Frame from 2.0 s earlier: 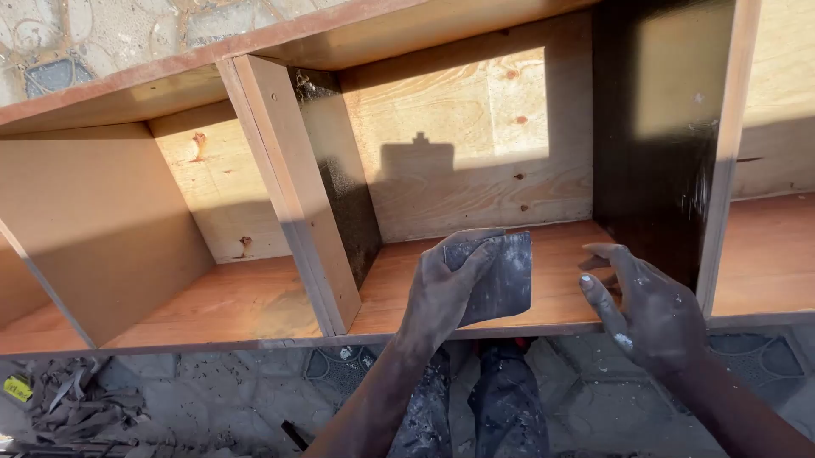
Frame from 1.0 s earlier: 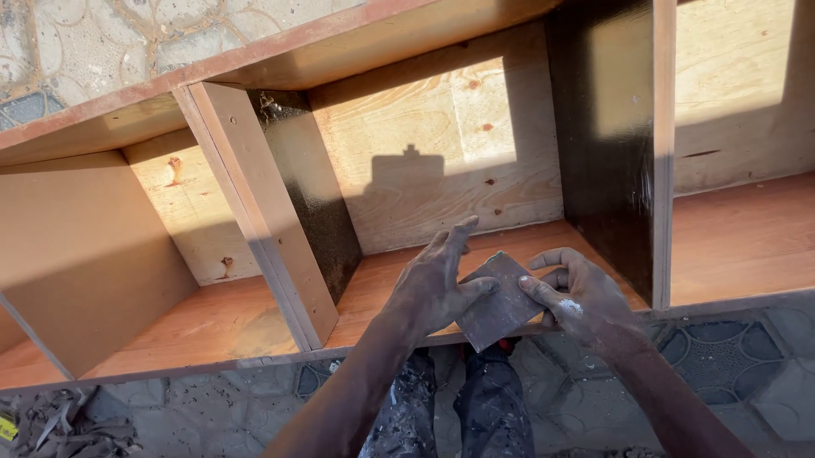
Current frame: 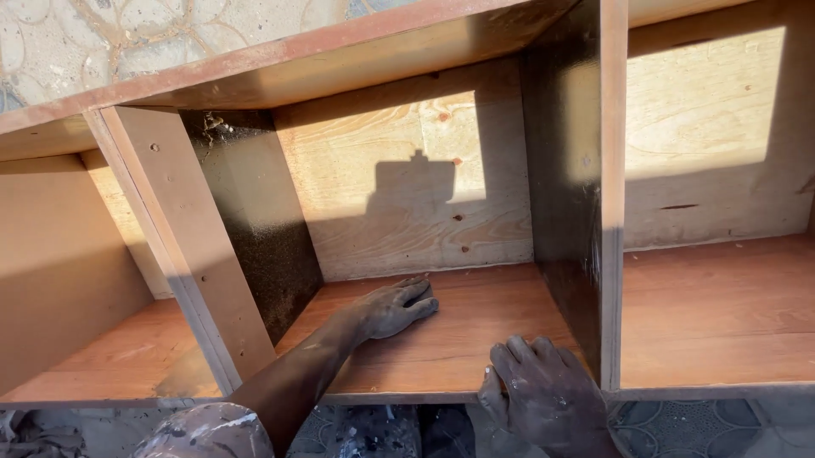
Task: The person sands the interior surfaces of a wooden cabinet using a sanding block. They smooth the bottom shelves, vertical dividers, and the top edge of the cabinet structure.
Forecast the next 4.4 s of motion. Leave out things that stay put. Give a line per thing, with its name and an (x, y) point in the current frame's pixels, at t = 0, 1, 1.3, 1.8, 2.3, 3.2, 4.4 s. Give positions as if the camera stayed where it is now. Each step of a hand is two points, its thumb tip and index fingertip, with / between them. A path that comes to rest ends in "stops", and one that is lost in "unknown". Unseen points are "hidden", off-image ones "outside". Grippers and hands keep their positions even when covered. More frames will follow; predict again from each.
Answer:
folded dark gray sandpaper: (418, 291) (499, 287) (437, 290) (486, 283) (506, 283) (444, 306) (481, 342)
left hand: (436, 303)/(425, 281) (503, 282)/(507, 283) (439, 286)/(441, 274) (483, 280)/(493, 270) (503, 278)/(518, 268) (443, 308)/(456, 286) (494, 346)/(501, 321)
right hand: (488, 372)/(503, 363) (484, 373)/(499, 370) (487, 375)/(497, 374) (483, 371)/(499, 362) (477, 368)/(490, 359) (484, 371)/(497, 365) (636, 323)/(624, 292)

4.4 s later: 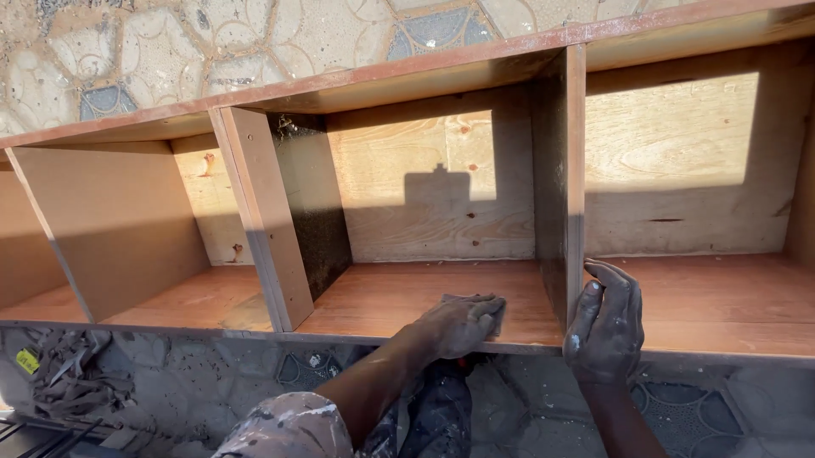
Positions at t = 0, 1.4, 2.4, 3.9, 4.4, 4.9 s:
folded dark gray sandpaper: (481, 312) (392, 310) (508, 354) (535, 355) (493, 312) (417, 274)
left hand: (492, 313)/(501, 298) (393, 304)/(400, 296) (497, 356)/(534, 348) (534, 359)/(568, 351) (551, 355)/(551, 333) (460, 272)/(458, 263)
right hand: (597, 288)/(592, 266) (603, 288)/(588, 266) (603, 306)/(595, 285) (636, 304)/(614, 281) (618, 310)/(615, 278) (575, 303)/(584, 285)

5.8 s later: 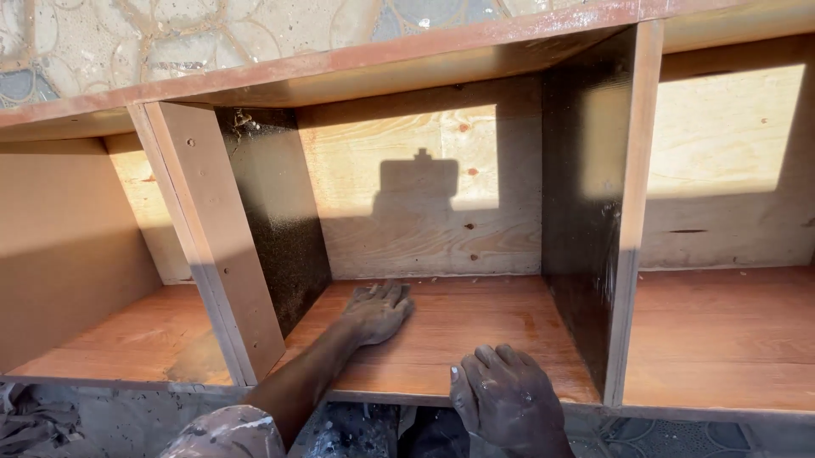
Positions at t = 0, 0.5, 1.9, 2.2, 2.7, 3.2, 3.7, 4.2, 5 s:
folded dark gray sandpaper: (365, 294) hidden (494, 318) (422, 319) (475, 310) (536, 324) (507, 331) (466, 351) (501, 360)
left hand: (411, 303)/(408, 289) (372, 305)/(367, 292) (499, 320)/(503, 307) (417, 322)/(427, 307) (483, 336)/(495, 315) (485, 350)/(500, 335) (528, 350)/(545, 332) (541, 390)/(536, 354) (556, 441)/(582, 383)
right hand: (456, 372)/(469, 381) (467, 365)/(470, 379) (450, 382)/(461, 366) (441, 390)/(458, 348) (446, 381)/(465, 337) (464, 376)/(456, 338) (644, 348)/(645, 310) (691, 326)/(635, 310) (690, 326)/(636, 312)

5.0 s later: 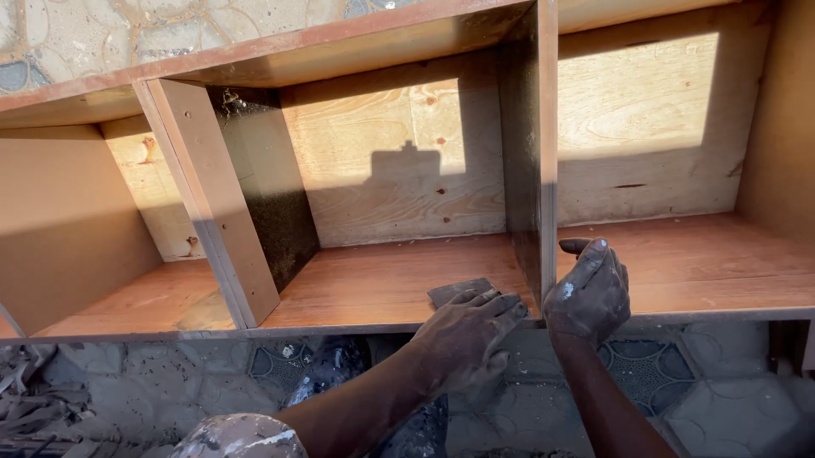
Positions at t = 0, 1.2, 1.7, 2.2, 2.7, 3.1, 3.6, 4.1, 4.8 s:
folded dark gray sandpaper: (461, 294) (479, 258) (310, 316) (391, 344) (373, 322) (306, 343) (342, 336) (358, 324) (382, 319)
left hand: (505, 353)/(527, 307) (532, 295)/(513, 261) (335, 363)/(358, 318) (359, 325)/(363, 301) (201, 264)/(191, 240) (232, 268)/(243, 255) (232, 265)/(249, 258) (230, 265)/(250, 262) (238, 263)/(259, 261)
right hand: (604, 248)/(569, 246) (603, 250)/(569, 247) (619, 250)/(586, 254) (448, 294)/(481, 254) (368, 351)/(354, 303) (332, 362)/(282, 329) (344, 342)/(348, 318) (334, 344)/(335, 308) (388, 344)/(373, 301)

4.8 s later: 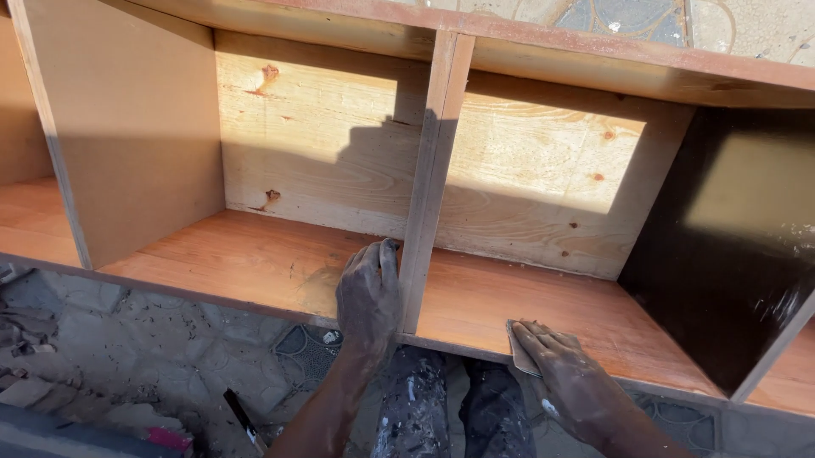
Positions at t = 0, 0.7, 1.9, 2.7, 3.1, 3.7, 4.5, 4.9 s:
folded dark gray sandpaper: (523, 347) hidden hidden (511, 271) hidden hidden hidden hidden
left hand: (386, 249)/(392, 249) (384, 259)/(401, 255) (387, 255)/(396, 256) (376, 247)/(391, 250) (392, 243)/(387, 220) (461, 187)/(435, 132) (471, 179)/(447, 126) (453, 182)/(412, 131)
right hand: (529, 376)/(513, 325) (432, 269)/(421, 258) (434, 269)/(429, 256) (508, 276)/(505, 279) (496, 285)/(495, 270) (531, 293)/(531, 277) (436, 279)/(429, 270) (428, 287)/(417, 278)

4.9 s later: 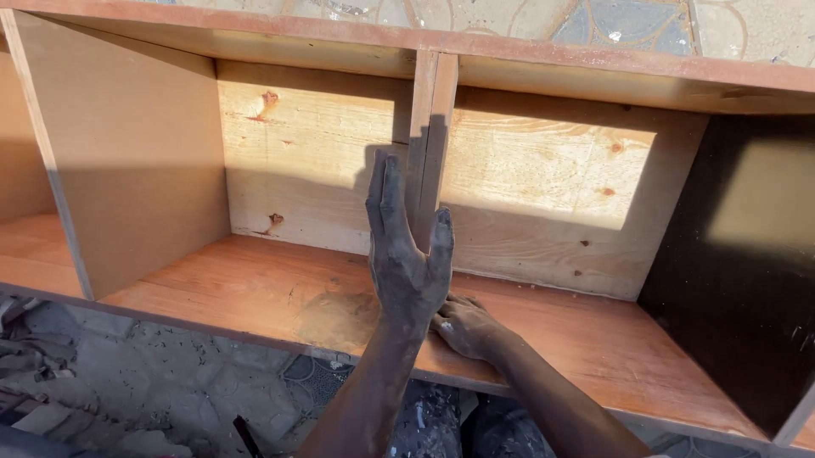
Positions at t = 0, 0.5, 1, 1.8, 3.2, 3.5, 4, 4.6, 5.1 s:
left hand: (443, 211)/(398, 160) (453, 216)/(395, 167) (453, 212)/(397, 164) (452, 220)/(400, 172) (465, 220)/(394, 167) (457, 221)/(397, 169) (469, 227)/(398, 169) stops
right hand: (429, 314)/(418, 304) (442, 312)/(419, 308) (446, 308)/(431, 312) (451, 300)/(437, 297) (433, 286)/(437, 294) (482, 291)/(473, 280) (457, 301)/(458, 299) (448, 290)/(460, 293) (458, 290)/(457, 295)

